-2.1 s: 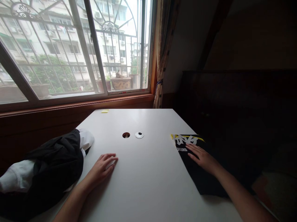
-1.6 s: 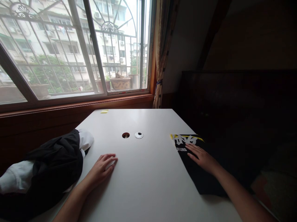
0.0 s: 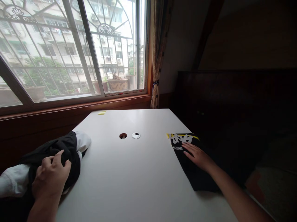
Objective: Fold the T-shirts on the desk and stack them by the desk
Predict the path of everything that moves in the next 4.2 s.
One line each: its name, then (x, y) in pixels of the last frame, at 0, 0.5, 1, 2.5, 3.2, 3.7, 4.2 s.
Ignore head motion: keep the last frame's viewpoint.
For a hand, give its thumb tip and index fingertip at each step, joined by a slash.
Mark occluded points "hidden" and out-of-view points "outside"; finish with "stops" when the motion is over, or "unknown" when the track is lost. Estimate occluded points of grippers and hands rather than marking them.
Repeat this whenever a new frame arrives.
black Nike T-shirt: (55, 159) (73, 163) (134, 176) (133, 173) (135, 180) (140, 179) (138, 183)
left hand: (70, 159)/(66, 153) (109, 166)/(114, 161) (122, 183)/(129, 183) (104, 159)/(106, 154) (120, 172)/(126, 161) (117, 171)/(123, 164) (100, 160)/(104, 160)
right hand: (184, 153)/(180, 145) (184, 153)/(180, 146) (165, 159)/(160, 153) (182, 144)/(183, 141) (156, 183)/(147, 183) (169, 171)/(172, 175) (177, 171)/(175, 180)

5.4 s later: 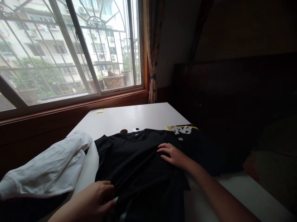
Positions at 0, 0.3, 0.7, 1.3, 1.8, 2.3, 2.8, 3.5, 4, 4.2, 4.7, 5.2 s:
black Nike T-shirt: (142, 176) (144, 177) (144, 178) (141, 174) (139, 174) (139, 174) (138, 174) (136, 166) (135, 162) (135, 161) (134, 162) (133, 157)
left hand: (117, 200)/(114, 206) (104, 199)/(111, 185) (133, 159)/(133, 149) (119, 148)/(119, 140) (119, 147)/(119, 140) (128, 149)/(127, 142) (119, 142)/(114, 136) unknown
right hand: (162, 156)/(157, 153) (159, 163)/(155, 151) (161, 156)/(156, 150) (172, 145)/(170, 140) (183, 137)/(184, 139) (161, 146)/(158, 138) (155, 154)/(153, 143) (150, 141)/(148, 133) (146, 137)/(146, 130) (146, 136)/(146, 130) (146, 137)/(146, 130) (146, 132)/(144, 127)

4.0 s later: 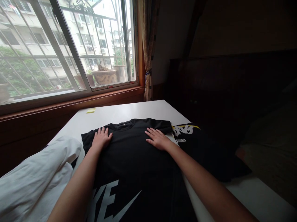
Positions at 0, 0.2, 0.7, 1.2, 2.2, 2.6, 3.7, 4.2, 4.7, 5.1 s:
black Nike T-shirt: (135, 170) (135, 169) (134, 170) (133, 165) (136, 170) (138, 173) (137, 189) (136, 205) (139, 210) (138, 193)
left hand: (112, 133)/(107, 128) (110, 132)/(109, 128) (119, 153)/(116, 143) (119, 143)/(116, 135) (116, 142)/(116, 137) (121, 165)/(121, 152) (125, 216)/(125, 189) unknown
right hand: (147, 140)/(145, 132) (146, 140)/(145, 131) (146, 140)/(145, 132) (145, 134)/(143, 128) (206, 221)/outside (188, 187)/(182, 181) (169, 189)/(163, 167) outside/(175, 203) (192, 167)/(186, 164) (177, 139)/(180, 135)

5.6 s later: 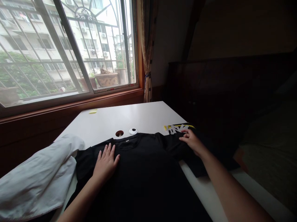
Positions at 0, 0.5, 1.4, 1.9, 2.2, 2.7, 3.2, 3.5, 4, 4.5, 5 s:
left hand: (118, 156)/(114, 146) (147, 155)/(147, 144) (161, 152)/(163, 150) (157, 147)/(161, 146) (156, 145)/(160, 144) (149, 132)/(148, 127) (149, 139)/(151, 131) (149, 140)/(151, 132) (153, 142)/(157, 137) (158, 146)/(160, 138) (159, 146)/(162, 141)
right hand: (179, 137)/(180, 132) (179, 139)/(180, 133) (180, 137)/(179, 133) (176, 143)/(171, 130) (171, 148)/(166, 131) (167, 151)/(167, 150) (177, 163)/(171, 157) (176, 164)/(171, 156) (170, 161)/(168, 157) (174, 166)/(177, 167) (171, 164)/(175, 160)

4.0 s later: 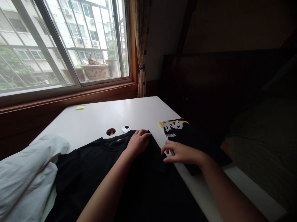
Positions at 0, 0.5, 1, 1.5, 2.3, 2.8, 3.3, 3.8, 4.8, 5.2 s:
left hand: (148, 140)/(152, 135) (153, 145)/(155, 136) (154, 144)/(157, 139) (146, 140)/(150, 132) (138, 143)/(147, 135) (150, 144)/(153, 138) (151, 145)/(152, 136) (151, 145)/(152, 136) (155, 149)/(158, 139) (154, 148)/(155, 137)
right hand: (166, 161)/(164, 156) (169, 166)/(172, 166) (167, 163)/(170, 159) (160, 147)/(157, 146) (156, 156)/(151, 142) (161, 152)/(156, 141) (164, 161)/(167, 159) (168, 165)/(170, 158) (172, 164)/(170, 160) (175, 165)/(174, 164)

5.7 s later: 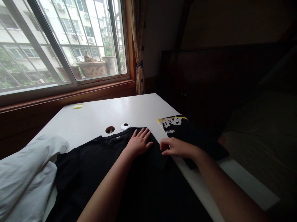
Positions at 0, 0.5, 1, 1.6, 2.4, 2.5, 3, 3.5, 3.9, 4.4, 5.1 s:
black Nike T-shirt: (127, 179) (127, 179) (127, 179) (130, 181) (134, 186) (134, 185) (130, 182) (130, 177) (129, 177) stops
left hand: (153, 144)/(152, 132) (150, 140)/(148, 130) (150, 140)/(148, 130) (143, 131)/(145, 124) (117, 148)/(114, 138) (117, 148)/(113, 137) (115, 146)/(112, 136) (106, 144)/(107, 136) (84, 150)/(83, 146) (85, 162)/(83, 151) (64, 158)/(55, 156)
right hand: (164, 154)/(164, 152) (163, 158)/(165, 157) (160, 164)/(161, 161) (152, 157)/(155, 155) (158, 152)/(164, 151) (155, 149)/(159, 146) (129, 142)/(131, 131) (130, 140)/(131, 131) stops

